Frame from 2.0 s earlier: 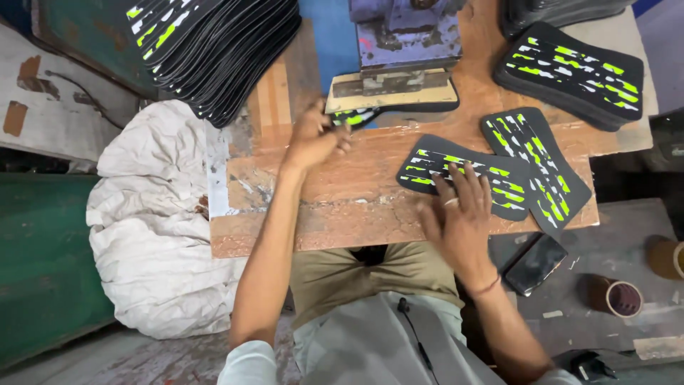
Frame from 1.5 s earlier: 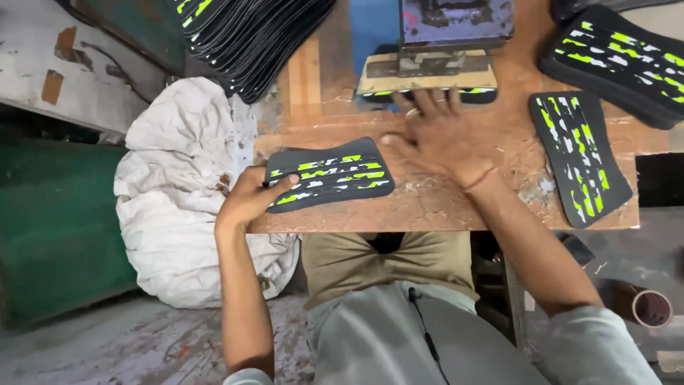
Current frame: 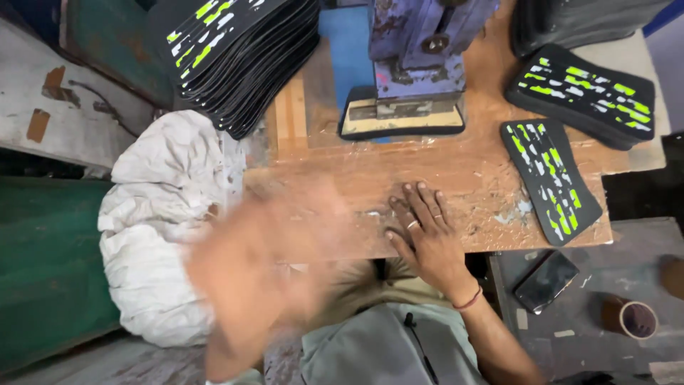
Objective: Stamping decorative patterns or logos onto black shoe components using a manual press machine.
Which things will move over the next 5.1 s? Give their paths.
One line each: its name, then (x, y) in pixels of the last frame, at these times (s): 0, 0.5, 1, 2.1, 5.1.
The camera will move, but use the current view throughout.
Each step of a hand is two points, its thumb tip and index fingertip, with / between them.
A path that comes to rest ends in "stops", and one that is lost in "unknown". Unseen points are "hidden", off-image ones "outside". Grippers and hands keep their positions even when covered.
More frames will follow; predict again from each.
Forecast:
black insole with green and white pattern: (402, 121) (402, 121) (402, 121) (406, 123) (225, 36)
black insole with green and white pattern: (549, 180) (549, 180) (547, 207) (478, 205) (370, 186)
black insole with green and white pattern: (585, 92) (585, 92) (585, 92) (585, 92) (562, 132)
right hand: (391, 234)/(395, 198) (414, 244)/(414, 208) (522, 206)/(546, 193) (423, 243)/(435, 212) (557, 152)/(571, 127)

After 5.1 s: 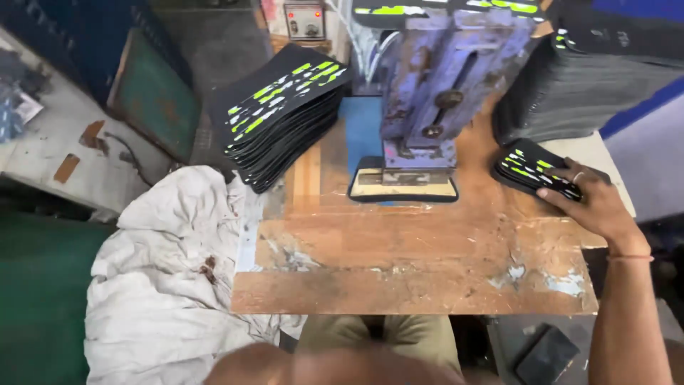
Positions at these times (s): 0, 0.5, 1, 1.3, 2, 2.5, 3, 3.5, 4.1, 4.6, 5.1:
black insole with green and white pattern: (403, 187) (403, 187) (420, 159) (343, 234) (336, 234) (297, 189) (259, 62) stops
black insole with green and white pattern: (550, 173) (473, 232) (475, 227) (472, 188) (410, 161) (410, 161) (410, 161) (410, 161) (410, 158) (321, 235) (322, 231)
black insole with green and white pattern: hidden (566, 155) (566, 155) (566, 155) (566, 155) (566, 155) (464, 227) (452, 222) (447, 226) (427, 163) (408, 160)
left hand: (415, 348)/(402, 290) (361, 178)/(346, 152) (358, 169)/(360, 166) (291, 259)/(296, 239) (294, 244)/(295, 242) (236, 209)/(229, 210) (266, 158)/(257, 147) (335, 204)/(324, 183) (363, 170)/(358, 150) (283, 242)/(281, 248) (287, 240)/(286, 237)
right hand: (545, 192)/(557, 171) (446, 254)/(461, 230) (427, 277)/(443, 237) (413, 227)/(442, 187) (382, 242)/(390, 201) (476, 243)/(481, 210) (454, 249)/(469, 218) (418, 249)/(429, 222) (405, 263)/(421, 230) (377, 205)/(397, 164) (370, 224)/(381, 185)

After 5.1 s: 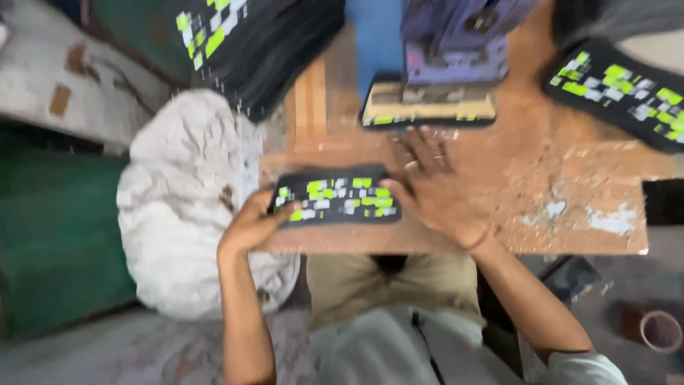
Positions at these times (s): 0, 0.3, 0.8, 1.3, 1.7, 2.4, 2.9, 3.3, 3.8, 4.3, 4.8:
black insole with green and white pattern: (336, 197) (337, 203) outside outside outside outside outside outside outside hidden hidden
black insole with green and white pattern: (429, 109) (429, 109) (429, 109) (429, 109) (429, 109) (360, 177) (341, 205) (338, 206) (313, 156) (225, 20) (225, 20)
black insole with green and white pattern: (620, 91) (620, 91) (620, 91) (482, 173) (473, 186) (496, 182) (427, 113) stops
black insole with green and white pattern: hidden hidden hidden (628, 89) (628, 89) (628, 89) (628, 89) (628, 89) (628, 89) (632, 83) (478, 182)
left hand: (299, 207)/(298, 204) (301, 216)/(300, 214) (201, 15)/outside (332, 178)/(326, 159) (345, 158)/(326, 127) (313, 206)/(319, 181) (304, 211)/(300, 214) (303, 212)/(304, 207) (266, 174)/(257, 178) (252, 116)/(233, 97) (341, 171)/(329, 143)
right hand: (385, 188)/(397, 144) (415, 230)/(425, 189) (459, 209)/(470, 168) (486, 194)/(495, 158) (443, 216)/(453, 187) (429, 236)/(454, 187) (368, 170)/(378, 124) (401, 215)/(410, 170) (414, 228)/(421, 189) (551, 154)/(600, 111) (455, 213)/(475, 176)

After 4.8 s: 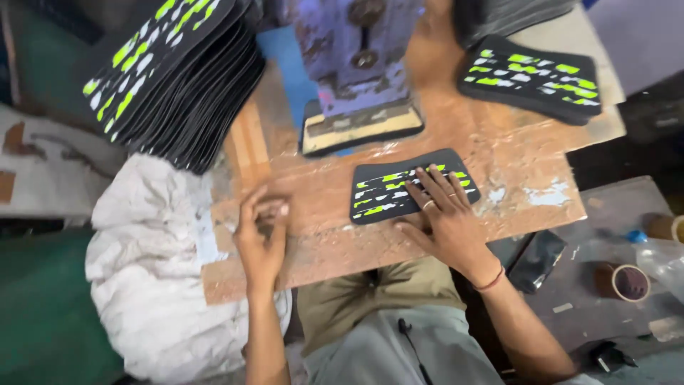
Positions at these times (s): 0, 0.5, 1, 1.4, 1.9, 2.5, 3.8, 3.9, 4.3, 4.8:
black insole with green and white pattern: (361, 132) (356, 128) (282, 244) (301, 234) (300, 233) (303, 235) (111, 68) (129, 54) (149, 76) (149, 76)
black insole with green and white pattern: (413, 188) (402, 195) (397, 140) (364, 122) (352, 125) (352, 137) (359, 134) stops
black insole with green and white pattern: (531, 77) (531, 77) (531, 77) (531, 77) (531, 77) (531, 77) (532, 70) (511, 85) (440, 192) (427, 188)
left hand: (284, 209)/(265, 186) (311, 154)/(289, 128) (247, 270)/(249, 261) (267, 248)/(269, 247) (263, 245)/(267, 240) (263, 246)/(267, 236) (86, 119)/(51, 99) (89, 107)/(39, 82) (285, 210)/(270, 187) (304, 173)/(271, 143)
right hand: (402, 221)/(410, 181) (389, 231)/(396, 194) (358, 200)/(369, 147) (312, 176)/(329, 137) (301, 185)/(315, 143) (301, 197)/(302, 152) (511, 107)/(543, 63) (510, 117)/(513, 91) (407, 227)/(414, 192) (392, 225)/(397, 194)

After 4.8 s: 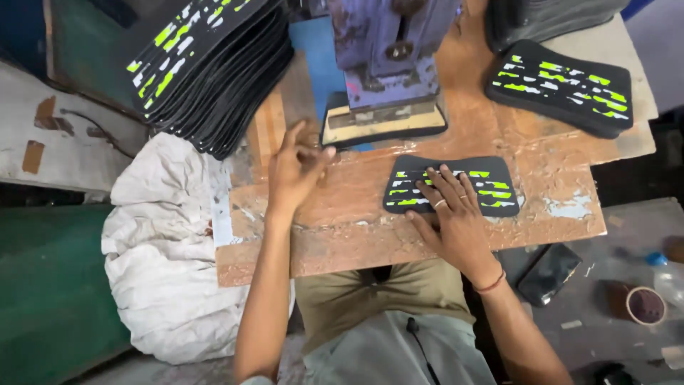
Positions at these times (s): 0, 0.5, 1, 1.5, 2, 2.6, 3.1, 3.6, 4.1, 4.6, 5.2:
black insole with green and white pattern: (384, 125) (344, 192) (321, 227) (319, 225) (235, 111) (185, 43) stops
black insole with green and white pattern: (451, 186) (477, 188) (379, 127) (384, 127) (384, 127) (384, 127) (384, 127) (383, 144) (315, 221) (315, 219) (259, 171)
black insole with green and white pattern: (560, 86) (560, 86) (560, 86) (560, 86) (560, 86) (443, 189) (442, 187) (443, 186) (382, 128) (388, 128) (388, 128)
left hand: (331, 156)/(303, 123) (295, 219)/(297, 200) (283, 234)/(280, 239) (285, 237)/(285, 233) (191, 152)/(183, 145) (299, 191)/(291, 172) (318, 167)/(291, 138) (329, 168)/(328, 144) (278, 234)/(271, 242) (278, 236)/(279, 232) (208, 202)/(206, 194)
right hand: (411, 218)/(421, 188) (413, 244)/(430, 195) (333, 190)/(338, 145) (380, 226)/(381, 185) (477, 157)/(504, 121) (419, 224)/(423, 199) (410, 217)/(416, 194) (401, 249)/(412, 203) (340, 186)/(345, 140) (375, 220)/(377, 177) (505, 146)/(540, 106)

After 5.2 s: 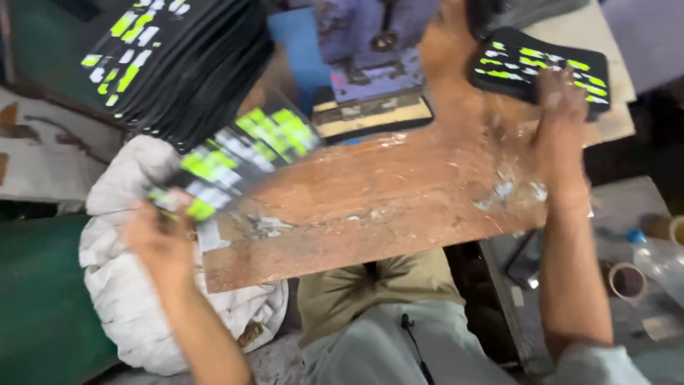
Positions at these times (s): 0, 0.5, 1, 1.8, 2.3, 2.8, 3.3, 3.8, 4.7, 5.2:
black insole with green and white pattern: (235, 163) (121, 30) (121, 30) (121, 30) (121, 30) (121, 30) hidden hidden hidden hidden
black insole with green and white pattern: (373, 118) (373, 118) (373, 118) (281, 210) (301, 208) (298, 201) (101, 30) (91, 36) stops
black insole with green and white pattern: (542, 71) (446, 174) (429, 167) (446, 127) (363, 110) (361, 107) (361, 107) (361, 107) (362, 117) (290, 213)
black insole with green and white pattern: hidden (541, 60) (541, 60) (541, 60) (541, 60) (541, 60) (529, 72) (412, 168) (411, 172) (355, 107)
left hand: (182, 198)/(179, 190) (212, 150)/(190, 133) (294, 164)/(267, 133) (248, 239)/(251, 232) (265, 225)/(265, 223) (261, 221)/(261, 217) (92, 63)/(51, 42) (280, 181)/(266, 161) (315, 149)/(309, 119) (261, 220)/(263, 222)
right hand: (491, 123)/(527, 78) (419, 211)/(432, 176) (392, 205)/(402, 167) (386, 186)/(404, 133) (319, 177)/(323, 132) (373, 215)/(374, 173) (511, 98)/(524, 68) (393, 205)/(404, 167) (374, 243)/(379, 193) (325, 171)/(325, 123)

